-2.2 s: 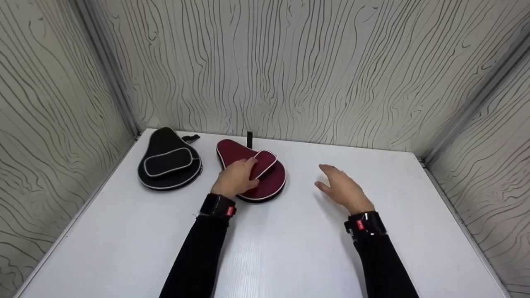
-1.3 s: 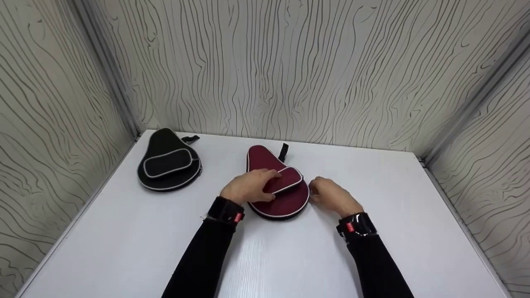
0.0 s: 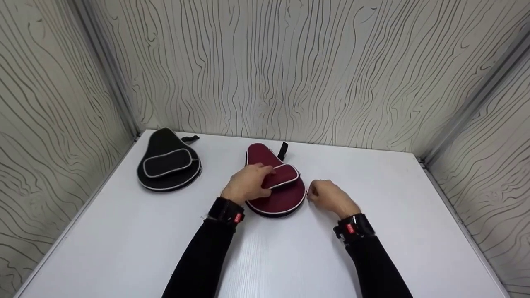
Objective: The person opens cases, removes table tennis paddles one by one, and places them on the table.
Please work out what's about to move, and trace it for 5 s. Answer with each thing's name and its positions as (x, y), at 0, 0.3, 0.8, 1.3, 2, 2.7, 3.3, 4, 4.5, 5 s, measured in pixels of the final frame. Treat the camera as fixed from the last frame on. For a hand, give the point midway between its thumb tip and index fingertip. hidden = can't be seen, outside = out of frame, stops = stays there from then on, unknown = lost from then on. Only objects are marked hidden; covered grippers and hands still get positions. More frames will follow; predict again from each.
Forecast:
maroon paddle case: (274, 183) (272, 180) (271, 180) (270, 178) (270, 178) (285, 188) stops
left hand: (278, 190) (276, 187) (274, 184) (273, 183) (277, 184) (297, 196) (293, 193) (282, 198) stops
right hand: (316, 203) (314, 203) (312, 205) (310, 212) (309, 210) (335, 201) stops

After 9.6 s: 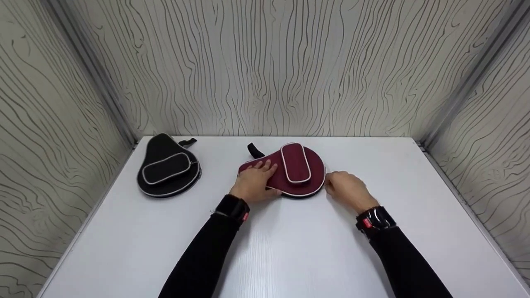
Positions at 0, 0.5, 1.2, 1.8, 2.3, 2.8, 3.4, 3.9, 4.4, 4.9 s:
maroon paddle case: (286, 172) (286, 175) (286, 185) (285, 180) (284, 176) stops
left hand: (285, 185) (284, 191) (287, 206) (287, 198) (286, 194) (286, 192) stops
right hand: (335, 195) (337, 191) (336, 186) (336, 187) (334, 189) (331, 191) (325, 196) (320, 199) (310, 203) (309, 202)

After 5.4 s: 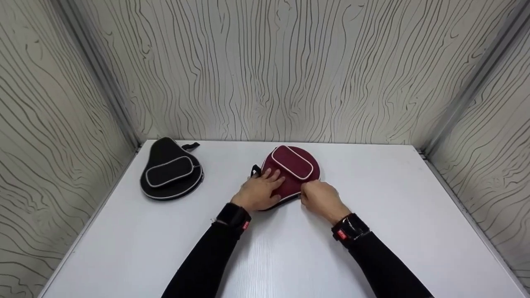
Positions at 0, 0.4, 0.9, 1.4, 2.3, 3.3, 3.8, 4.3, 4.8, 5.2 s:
maroon paddle case: (286, 177) (284, 178) (280, 185) (278, 187) (278, 187) (274, 184) (269, 181) (265, 176) stops
left hand: (289, 194) (290, 198) (296, 211) (299, 212) (295, 188) (288, 184) (283, 179) (278, 176) (277, 174) unknown
right hand: (312, 205) (315, 201) (316, 195) (314, 192) (313, 194) (311, 196) (308, 198) (308, 201) (309, 205) (309, 210)

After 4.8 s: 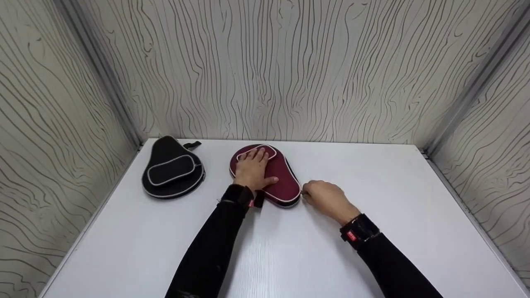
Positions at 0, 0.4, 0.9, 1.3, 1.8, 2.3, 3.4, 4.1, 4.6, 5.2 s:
maroon paddle case: (265, 174) (266, 174) (265, 174) (265, 173) (265, 174) (265, 173) (276, 186) (282, 197) (286, 205) (286, 205)
right hand: (311, 205) (311, 209) (306, 215) (298, 218) (290, 218) (287, 219) (321, 201) (322, 207) (321, 211) (322, 214)

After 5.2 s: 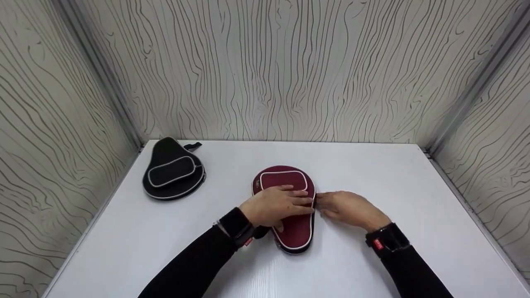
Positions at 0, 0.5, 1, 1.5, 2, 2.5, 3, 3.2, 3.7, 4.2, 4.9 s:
maroon paddle case: (287, 206) (286, 207) (284, 204) (281, 203) (278, 205) (272, 204) (265, 204) (264, 205) (260, 206) (260, 206) hidden
left hand: (303, 227) (302, 234) (298, 230) (295, 220) (277, 210) (262, 206) (254, 212) (254, 214) (256, 215) (261, 215) unknown
right hand: (323, 215) (322, 214) (322, 213) (323, 213) (327, 212) (328, 212) (327, 212) (325, 210) (315, 212) (301, 226) (296, 228)

